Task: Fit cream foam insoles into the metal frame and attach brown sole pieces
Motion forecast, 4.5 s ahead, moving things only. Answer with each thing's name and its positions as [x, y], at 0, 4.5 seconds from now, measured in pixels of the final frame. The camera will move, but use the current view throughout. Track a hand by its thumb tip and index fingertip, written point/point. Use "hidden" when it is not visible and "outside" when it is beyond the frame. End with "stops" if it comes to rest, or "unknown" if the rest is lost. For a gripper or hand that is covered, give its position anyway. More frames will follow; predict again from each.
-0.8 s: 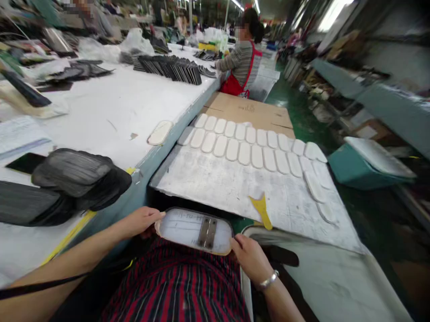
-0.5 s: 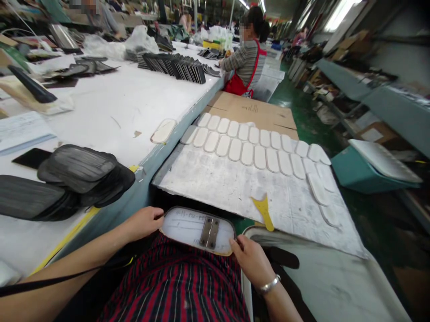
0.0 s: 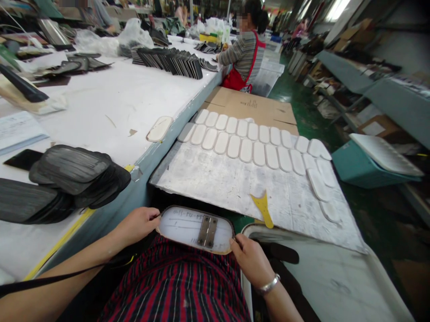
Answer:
cream foam insole: [160, 129] [187, 125]
left hand: [161, 218]/[154, 227] [167, 137]/[170, 136]
right hand: [232, 239]/[238, 251] [244, 221]/[259, 196]

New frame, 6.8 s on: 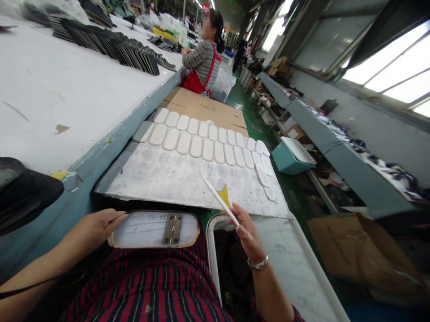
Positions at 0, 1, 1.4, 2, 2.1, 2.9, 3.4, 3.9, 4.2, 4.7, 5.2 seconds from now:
cream foam insole: [221, 199] [155, 231] [153, 230] [150, 232] [151, 232] stops
left hand: [129, 216]/[127, 223] [127, 226]/[133, 215] [127, 227]/[125, 212] [122, 236]/[129, 218] [119, 237]/[132, 222] [161, 261]/[176, 231] [160, 258]/[177, 232] [158, 257]/[178, 233] [159, 260]/[177, 233] [161, 260]/[176, 233] [162, 254]/[176, 231]
right hand: [237, 225]/[233, 205] [172, 246]/[178, 212] [169, 247]/[174, 212] [168, 253]/[172, 215] [167, 254]/[172, 214] [180, 228]/[188, 206] [177, 250]/[188, 216] [205, 225]/[207, 227] [204, 224]/[203, 233] [196, 221]/[197, 222] [199, 218]/[198, 223]

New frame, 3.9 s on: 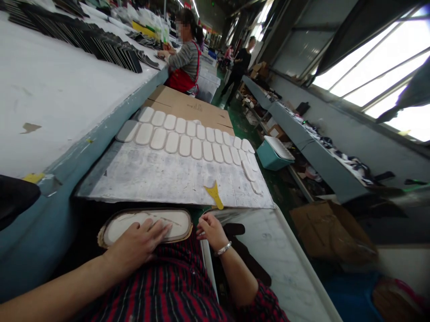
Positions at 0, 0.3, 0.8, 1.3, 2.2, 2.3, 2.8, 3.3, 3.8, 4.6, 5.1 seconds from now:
left hand: [153, 253]/[172, 228] [155, 256]/[171, 228] [157, 256]/[171, 229] [158, 249]/[171, 226] [132, 243]/[145, 234] [133, 249]/[142, 245] [133, 245]/[143, 242] [137, 247]/[155, 230] [136, 248]/[156, 232] [135, 253]/[146, 243] [136, 253]/[151, 237]
right hand: [198, 218]/[200, 221] [197, 218]/[197, 226] [190, 216]/[191, 217] [192, 212]/[191, 217] [177, 234]/[175, 224] [177, 234]/[175, 224] [177, 233]/[175, 223] [178, 233]/[176, 223] [177, 236]/[176, 225] [179, 233]/[181, 209] [180, 234]/[182, 209]

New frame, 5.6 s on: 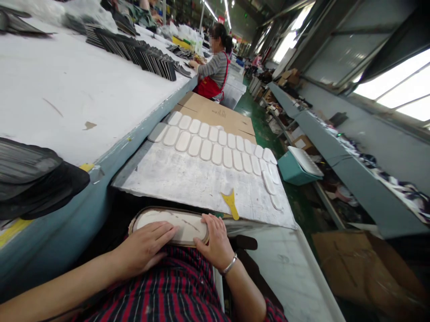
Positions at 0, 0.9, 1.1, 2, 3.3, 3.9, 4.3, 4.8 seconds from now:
left hand: [162, 250]/[179, 231] [176, 258]/[198, 234] [176, 258]/[198, 233] [177, 252]/[196, 233] [174, 265]/[196, 231] [127, 216]/[131, 213] [135, 221]/[139, 210] [135, 223]/[134, 207]
right hand: [198, 240]/[203, 216] [220, 220]/[220, 224] [211, 226]/[210, 232] [210, 232]/[216, 238] [202, 227]/[207, 234] [202, 227]/[208, 234] [202, 227]/[210, 234] [214, 219]/[215, 230]

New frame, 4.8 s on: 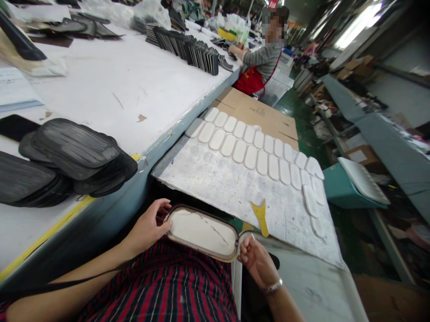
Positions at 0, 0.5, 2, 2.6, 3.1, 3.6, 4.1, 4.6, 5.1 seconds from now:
left hand: [171, 220]/[171, 203] [171, 220]/[170, 206] [174, 218]/[175, 204] [197, 219]/[211, 214] [197, 219]/[213, 218] [187, 217]/[199, 213] [180, 217]/[186, 214] [191, 233]/[203, 226] [211, 270]/[219, 258]
right hand: [250, 237]/[247, 248] [176, 251]/[179, 230] [208, 239]/[217, 215] [224, 209]/[210, 217] [217, 219]/[206, 217] [201, 214]/[189, 211] [193, 210]/[180, 212] [228, 222]/[214, 217] [230, 272]/[229, 278]

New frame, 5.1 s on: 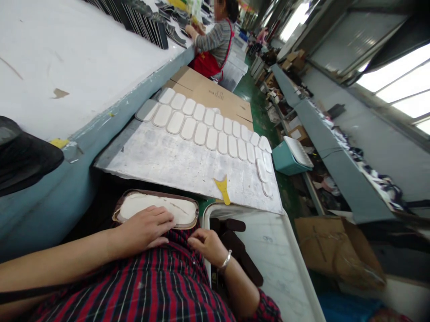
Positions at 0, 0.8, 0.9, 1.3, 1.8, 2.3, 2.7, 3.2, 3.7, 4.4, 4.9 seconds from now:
left hand: [168, 238]/[177, 227] [164, 225]/[176, 213] [161, 230]/[174, 213] [161, 231]/[169, 224] [164, 228]/[169, 224] [139, 224]/[148, 209] [140, 231]/[148, 223] [140, 230]/[148, 223] [138, 225]/[147, 222] [137, 222]/[145, 221] [113, 215]/[117, 202]
right hand: [189, 236]/[191, 242] [166, 231]/[167, 244] [171, 234]/[173, 239] [178, 233]/[176, 229] [175, 226]/[179, 229] [165, 244]/[167, 250] [154, 232]/[153, 244] [154, 233]/[156, 234] [156, 224]/[161, 223] [151, 223]/[165, 216] [145, 225]/[160, 211]

